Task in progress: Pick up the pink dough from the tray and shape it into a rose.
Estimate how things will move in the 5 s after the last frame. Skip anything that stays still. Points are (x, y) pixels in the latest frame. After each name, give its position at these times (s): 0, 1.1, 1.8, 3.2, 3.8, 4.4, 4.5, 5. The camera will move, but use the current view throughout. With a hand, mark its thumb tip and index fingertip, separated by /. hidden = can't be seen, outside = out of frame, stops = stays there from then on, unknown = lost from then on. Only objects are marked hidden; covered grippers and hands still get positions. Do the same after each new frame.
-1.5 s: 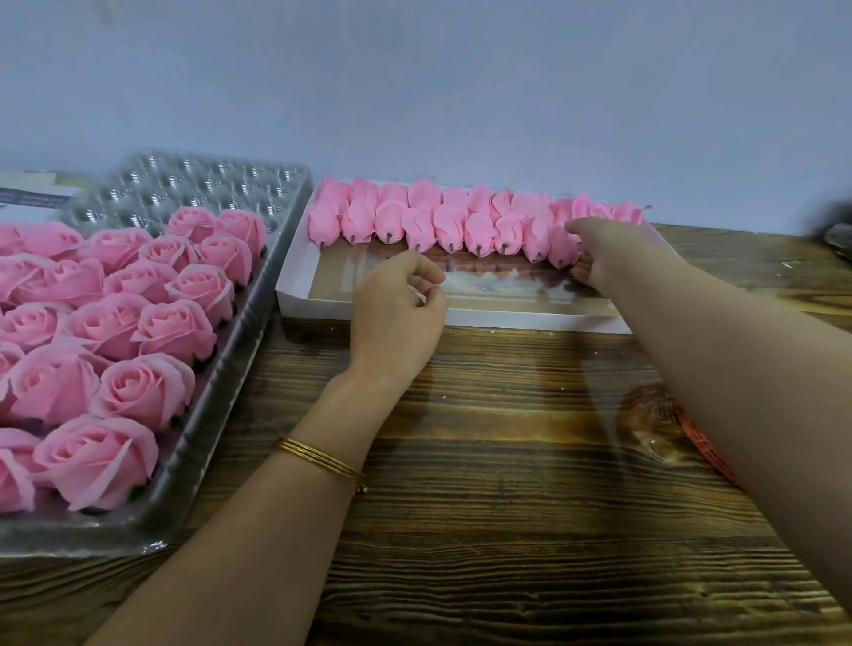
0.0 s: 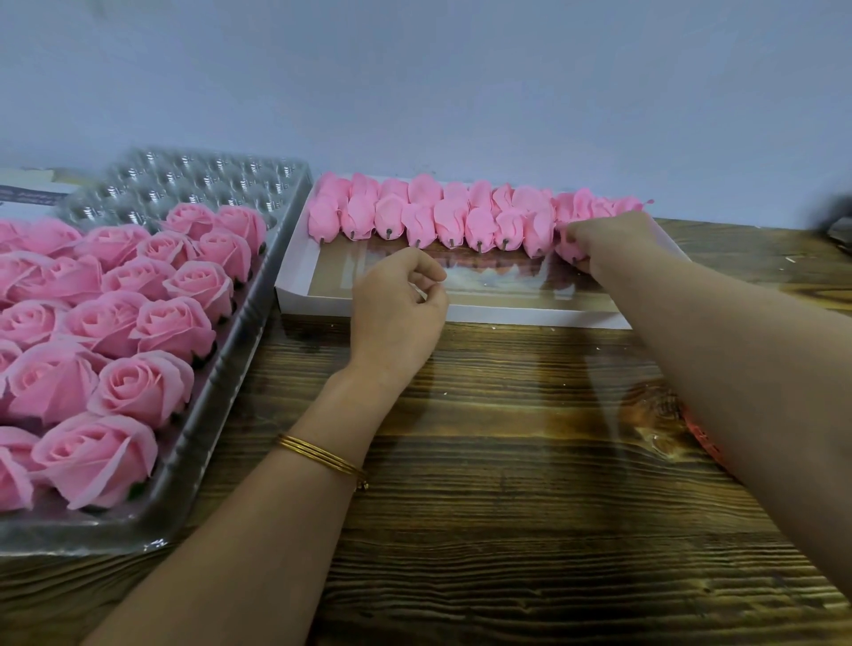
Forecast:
pink rose bud: (572, 245) (489, 264) (461, 304) (471, 316) (449, 286) (461, 291) (460, 292) (461, 298)
left hand: (434, 287)/(445, 279) (501, 320)/(510, 297) (496, 358)/(509, 321) (509, 349)/(505, 325) (497, 296)/(493, 306) (510, 312)/(500, 314) (514, 311)/(502, 307) (505, 312)/(505, 313)
right hand: (562, 232)/(580, 227) (487, 273)/(493, 273) (454, 322)/(474, 303) (474, 301)/(471, 300) (477, 338)/(477, 307) (445, 339)/(473, 314) (446, 339)/(472, 321) (443, 346)/(466, 337)

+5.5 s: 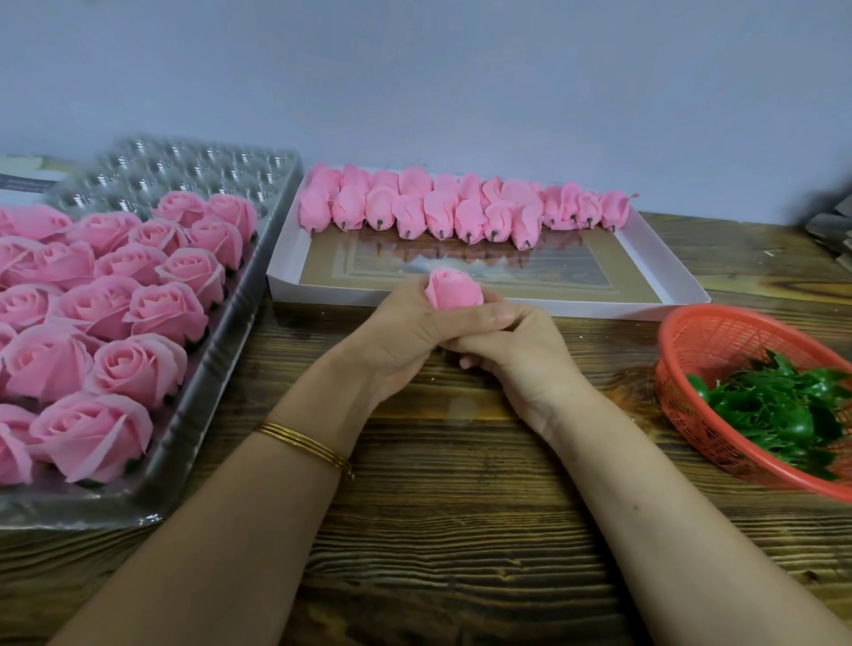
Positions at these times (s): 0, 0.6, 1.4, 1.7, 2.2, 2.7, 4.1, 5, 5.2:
pink rose bud: (453, 292) (449, 288) (437, 286) (438, 284) (443, 283) (455, 300) (426, 276) stops
left hand: (506, 324)/(502, 310) (502, 283)/(490, 314) (489, 292)/(488, 291) (491, 287)/(490, 292) (486, 286)/(472, 291) (497, 313)/(486, 298) (474, 266)/(454, 292) (483, 257)/(475, 271) (484, 257)/(479, 271)
right hand: (435, 344)/(432, 324) (438, 338)/(443, 340) (431, 334)/(436, 323) (428, 336)/(437, 317) (477, 308)/(466, 304) (458, 293)/(464, 287) (451, 339)/(457, 305) (427, 330)/(435, 306) (438, 327)/(436, 306)

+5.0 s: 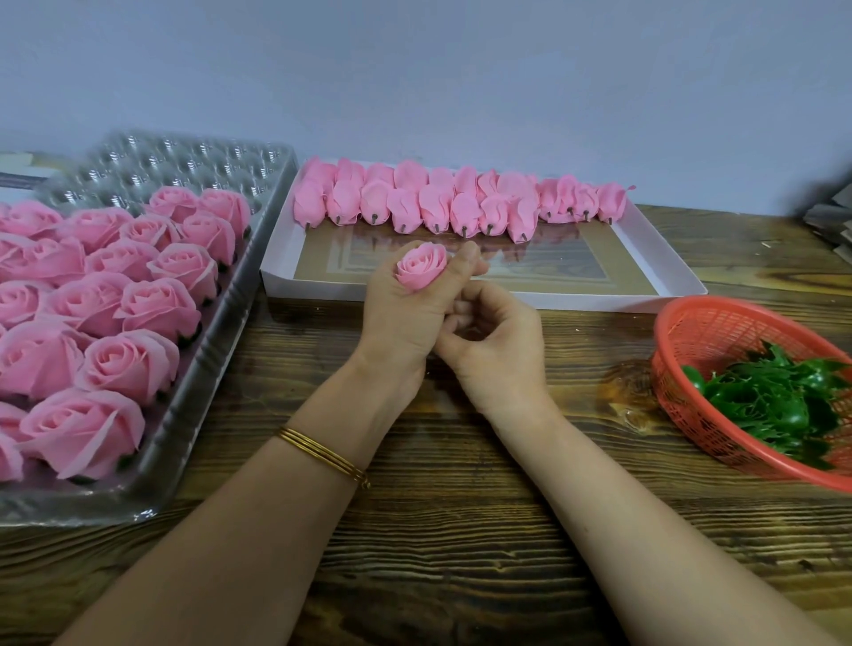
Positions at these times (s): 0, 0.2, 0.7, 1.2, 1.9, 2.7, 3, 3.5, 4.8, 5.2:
pink rose bud: (421, 266) (425, 268) (430, 269) (432, 271) (429, 272) (433, 276) (438, 281) (453, 296) (419, 271) (421, 271)
left hand: (477, 250)/(469, 264) (478, 250)/(473, 264) (484, 264)/(478, 261) (488, 264)/(487, 258) (485, 265)/(471, 247) (491, 274)/(477, 248) (487, 281)/(470, 245) (492, 312)/(486, 256) (468, 258)/(457, 247) (478, 258)/(465, 249)
right hand: (422, 324)/(430, 300) (433, 321)/(431, 300) (424, 327)/(429, 304) (430, 325)/(431, 319) (425, 331)/(432, 321) (430, 332)/(442, 332) (470, 335)/(437, 308) (459, 280)/(444, 289) (423, 334)/(435, 299) (417, 326)/(421, 301)

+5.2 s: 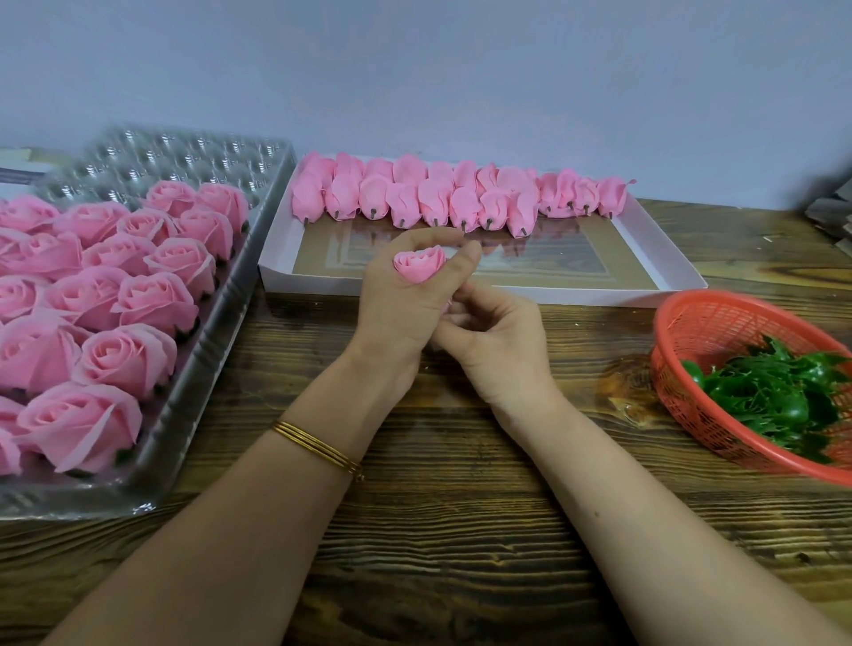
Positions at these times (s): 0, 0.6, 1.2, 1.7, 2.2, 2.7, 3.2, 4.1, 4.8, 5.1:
pink rose bud: (419, 265) (440, 265) (430, 266) (432, 268) (437, 269) (433, 274) (427, 269) (433, 271) (439, 279) (448, 287)
left hand: (476, 251)/(463, 243) (499, 285)/(486, 281) (482, 269)/(487, 280) (483, 275)/(483, 288) (492, 280)/(476, 288) (473, 276)/(494, 295) (477, 264)/(487, 282) (485, 285)/(495, 287) (482, 294)/(476, 299) (480, 301)/(481, 310)
right hand: (415, 320)/(419, 294) (433, 316)/(433, 308) (426, 324)/(433, 299) (430, 314)/(424, 312) (432, 310)/(426, 306) (435, 305)/(428, 315) (421, 320)/(423, 300) (426, 327)/(422, 311) (462, 272)/(433, 278) (445, 278)/(425, 286)

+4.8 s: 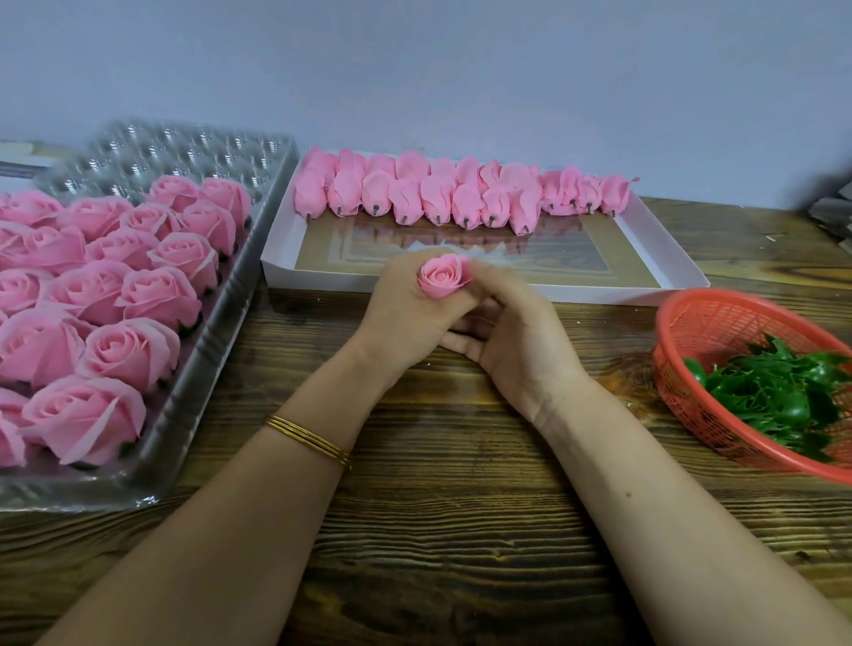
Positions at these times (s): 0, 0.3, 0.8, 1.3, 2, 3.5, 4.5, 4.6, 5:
pink rose bud: (442, 276) (451, 283) (441, 276) (433, 259) (436, 259) (430, 260) (437, 264) stops
left hand: (485, 291)/(478, 296) (483, 298)/(484, 307) (485, 278)/(472, 301) (481, 250)/(471, 268) (498, 270)/(488, 281) (492, 267)/(480, 275) (491, 268)/(480, 277) (492, 273)/(485, 279) (489, 276)/(483, 282)
right hand: (465, 268)/(436, 274) (448, 275)/(428, 283) (453, 264)/(428, 283) (427, 317)/(440, 283) (433, 314)/(431, 310) (423, 322)/(441, 296) (427, 326)/(440, 307) (429, 324)/(444, 306) (437, 317)/(433, 309)

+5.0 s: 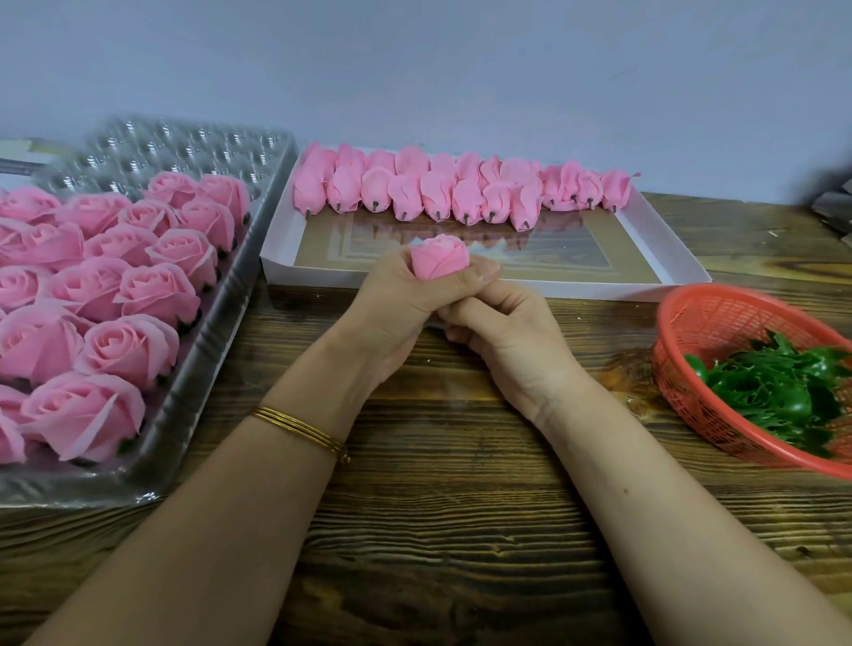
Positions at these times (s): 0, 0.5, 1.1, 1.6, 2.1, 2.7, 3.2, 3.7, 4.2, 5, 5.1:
pink rose bud: (439, 258) (433, 258) (434, 263) (453, 283) (454, 286) (449, 279) (437, 261) (429, 257) stops
left hand: (489, 272)/(483, 278) (488, 267)/(482, 274) (478, 269)/(475, 277) (489, 293)/(485, 287) (486, 300)/(482, 306) (493, 278)/(484, 292) (485, 251)/(478, 273) (480, 244)/(485, 264) (486, 267)/(487, 278) (482, 259)/(492, 277) (480, 265)/(490, 279)
right hand: (436, 313)/(433, 305) (426, 314)/(434, 289) (478, 274)/(470, 274) (460, 269)/(463, 271) (455, 281)/(452, 279) (479, 262)/(455, 274) (431, 322)/(434, 280) (435, 302)/(429, 273) (437, 306)/(428, 282) (439, 309)/(423, 293) (441, 305)/(423, 298)

